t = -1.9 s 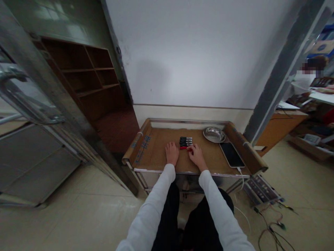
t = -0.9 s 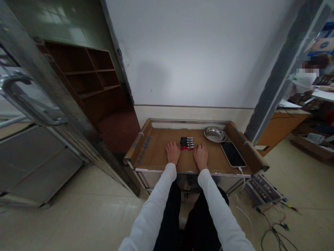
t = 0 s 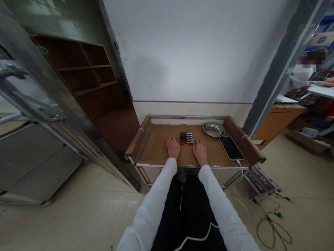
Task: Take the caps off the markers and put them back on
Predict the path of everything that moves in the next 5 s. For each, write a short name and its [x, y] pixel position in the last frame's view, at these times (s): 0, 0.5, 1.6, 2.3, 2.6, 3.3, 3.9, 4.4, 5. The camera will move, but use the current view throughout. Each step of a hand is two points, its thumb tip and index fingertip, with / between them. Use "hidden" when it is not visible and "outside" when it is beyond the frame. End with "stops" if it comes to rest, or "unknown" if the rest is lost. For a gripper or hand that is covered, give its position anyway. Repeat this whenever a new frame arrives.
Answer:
red marker: [186, 144] [188, 143] [188, 141] [187, 141] [188, 141] [186, 140] [174, 138] stops
left hand: [176, 143]/[176, 139] [185, 145]/[185, 145] [186, 140]/[185, 140] [187, 141]/[187, 138] [188, 143]/[188, 141] [186, 141]/[187, 139] [175, 139]/[176, 137] [184, 142]/[185, 142] [185, 143]/[186, 143]
right hand: [196, 145]/[196, 142] [193, 146]/[191, 144] [191, 141]/[190, 139] [188, 143]/[186, 142] [193, 140]/[191, 139] [191, 143]/[188, 135] [193, 144]/[190, 141] stops

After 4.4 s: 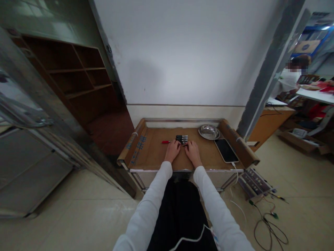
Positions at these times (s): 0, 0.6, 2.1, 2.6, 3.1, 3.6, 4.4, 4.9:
black marker: [182, 144] [182, 144] [180, 143] [180, 141] [169, 142] stops
left hand: [179, 146]/[181, 145] [180, 147]/[181, 146] [181, 146]/[182, 144] [181, 145]/[181, 143] [168, 143]/[168, 142] [170, 145]/[171, 142] [178, 146]/[180, 144] [180, 146]/[180, 146]
right hand: [187, 146]/[186, 145] [187, 146]/[187, 146] [190, 145]/[189, 144] [186, 146]/[183, 139] [186, 146]/[183, 140] [187, 146]/[185, 141] [187, 146]/[186, 143] [186, 146]/[185, 145]

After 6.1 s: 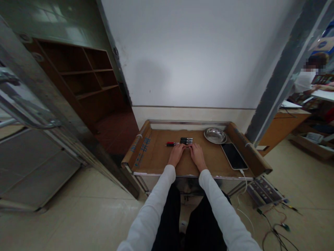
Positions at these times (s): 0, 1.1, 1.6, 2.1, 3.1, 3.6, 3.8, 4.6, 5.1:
black marker: [186, 143] [185, 149] [178, 145] [174, 146] stops
left hand: [185, 148]/[186, 148] [187, 151]/[186, 149] [181, 147]/[181, 145] [176, 148]/[175, 146] [186, 149]/[186, 148] [186, 150]/[186, 150] [186, 150]/[187, 149] [187, 149]/[190, 143] [190, 152]/[190, 148]
right hand: [190, 147]/[189, 147] [194, 147]/[194, 146] [190, 149]/[187, 140] [192, 150]/[190, 142] [192, 148]/[192, 148] [190, 149]/[189, 150] [190, 149]/[189, 150] [194, 147]/[191, 146] [195, 147]/[191, 145]

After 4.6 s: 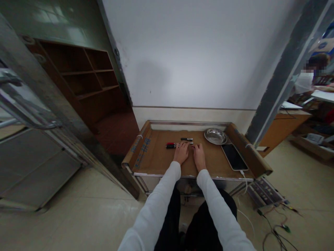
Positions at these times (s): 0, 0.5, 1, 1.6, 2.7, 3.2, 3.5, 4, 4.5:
black marker: [187, 144] [187, 148] [184, 148] [176, 144] [171, 150] stops
left hand: [187, 149]/[190, 143] [190, 152]/[190, 149] [185, 149]/[187, 146] [179, 147]/[180, 144] [180, 150]/[180, 146] [184, 149]/[186, 148] [186, 146]/[187, 146] stops
right hand: [194, 148]/[191, 147] [195, 147]/[191, 146] [192, 149]/[189, 148] [190, 152]/[189, 140] [191, 151]/[189, 146] [190, 148]/[190, 140] [193, 147]/[192, 145] stops

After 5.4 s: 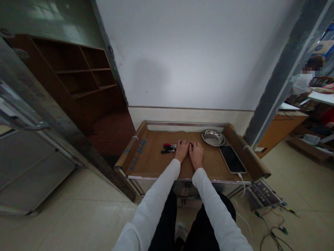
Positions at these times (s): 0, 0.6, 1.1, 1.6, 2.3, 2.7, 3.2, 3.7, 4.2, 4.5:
black marker: [186, 142] [183, 148] [181, 147] [173, 149] [169, 152] stops
left hand: [189, 146]/[191, 143] [183, 151]/[185, 148] [182, 150]/[184, 147] [173, 153]/[173, 150] [179, 153]/[179, 149] [178, 153]/[180, 149] [183, 156]/[188, 155] [183, 156]/[187, 155] [180, 153]/[183, 152] [172, 152]/[170, 149]
right hand: [192, 145]/[191, 144] [191, 148]/[190, 146] [188, 150]/[187, 142] [188, 153]/[187, 147] [188, 153]/[187, 148] [188, 153]/[187, 147] [191, 155]/[187, 148] stops

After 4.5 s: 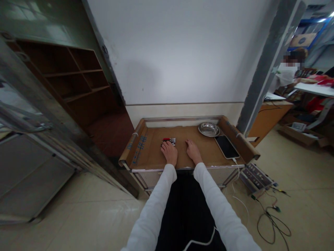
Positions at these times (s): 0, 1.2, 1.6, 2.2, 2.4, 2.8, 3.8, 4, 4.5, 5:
black marker: [166, 144] [166, 144] [166, 144] [166, 144] [166, 144] [166, 144] [166, 144] [166, 144] [168, 144] [181, 140]
black marker: [168, 146] [186, 137] [182, 134] [186, 139] stops
left hand: [171, 146]/[169, 143] [185, 136]/[182, 130] [179, 131]/[177, 128] [180, 142]/[182, 140] [180, 143]/[182, 141] [182, 144]/[183, 143] [181, 143]/[181, 142] [177, 144]/[177, 141] [167, 148]/[167, 146] [181, 142]/[182, 138]
right hand: [189, 147]/[185, 141] [189, 139]/[187, 137] [189, 140]/[188, 137] [184, 144]/[181, 142] [185, 145]/[181, 142] [188, 145]/[184, 142] [191, 145]/[188, 143] [190, 144]/[188, 143] [186, 146]/[182, 143] [187, 146]/[183, 143]

